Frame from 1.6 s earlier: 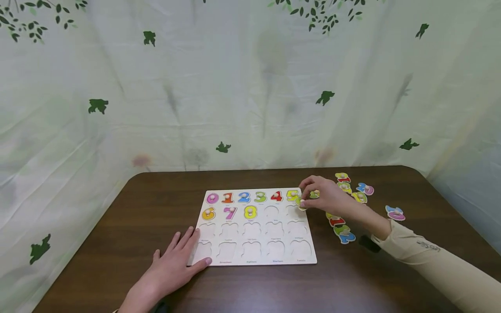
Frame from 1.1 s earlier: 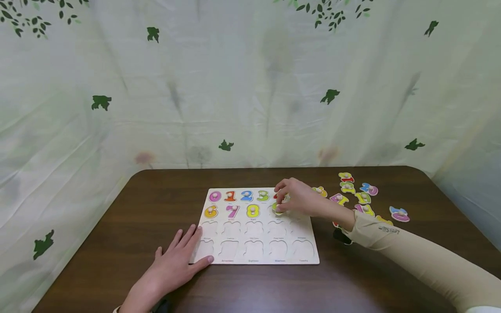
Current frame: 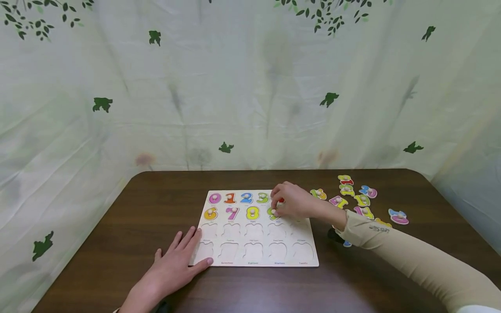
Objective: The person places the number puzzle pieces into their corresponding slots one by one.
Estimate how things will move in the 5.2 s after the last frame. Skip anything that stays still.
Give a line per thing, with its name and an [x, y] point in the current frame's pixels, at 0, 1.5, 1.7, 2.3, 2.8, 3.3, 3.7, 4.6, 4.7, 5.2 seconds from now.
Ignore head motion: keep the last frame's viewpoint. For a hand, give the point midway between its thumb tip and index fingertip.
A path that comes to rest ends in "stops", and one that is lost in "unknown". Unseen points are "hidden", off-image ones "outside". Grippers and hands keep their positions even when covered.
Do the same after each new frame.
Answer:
blue and pink number 10 puzzle piece: [398, 217] [398, 217] [398, 217] [398, 217] [397, 215] [390, 212] [364, 205] [307, 208] [304, 208] [297, 212]
right hand: [266, 213] [349, 189] [366, 194] [394, 214] [390, 217] [380, 212] [356, 208] [300, 209] [298, 209] [290, 212]

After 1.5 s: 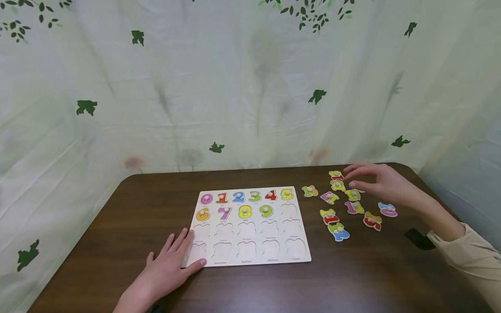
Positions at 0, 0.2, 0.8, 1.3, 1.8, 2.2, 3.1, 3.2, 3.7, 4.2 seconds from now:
blue and pink number 10 puzzle piece: [387, 210] [387, 210] [387, 210] [386, 209] [379, 206] [354, 200] [298, 205] [296, 206] [289, 210] [287, 208]
right hand: [339, 185] [355, 190] [384, 208] [380, 211] [370, 207] [347, 204] [292, 206] [290, 207] [282, 210] [288, 203]

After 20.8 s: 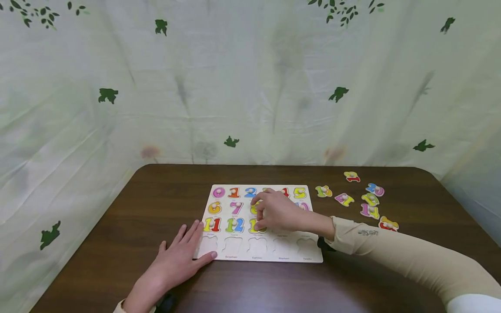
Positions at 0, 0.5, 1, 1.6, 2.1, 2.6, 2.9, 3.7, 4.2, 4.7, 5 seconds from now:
pink and yellow number 14 puzzle piece: [369, 211] [369, 211] [369, 211] [369, 211] [369, 211] [369, 211] [372, 212] [367, 211] [340, 216] [303, 223] [288, 225]
right hand: [250, 227] [250, 226] [251, 222] [289, 201] [330, 198] [363, 208] [363, 212] [361, 212] [334, 216] [299, 222] [284, 225]

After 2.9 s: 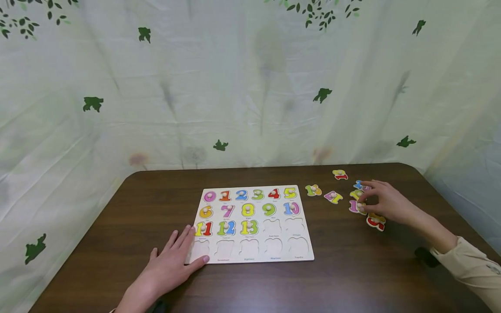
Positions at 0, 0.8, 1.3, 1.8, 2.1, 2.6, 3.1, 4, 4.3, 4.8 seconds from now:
pink and yellow number 14 puzzle piece: [358, 207] [353, 207] [327, 213] [292, 222] [278, 224] [271, 226] stops
right hand: [351, 208] [348, 208] [323, 213] [289, 221] [275, 224] [268, 226] [277, 217] [325, 184] [342, 188] [363, 205]

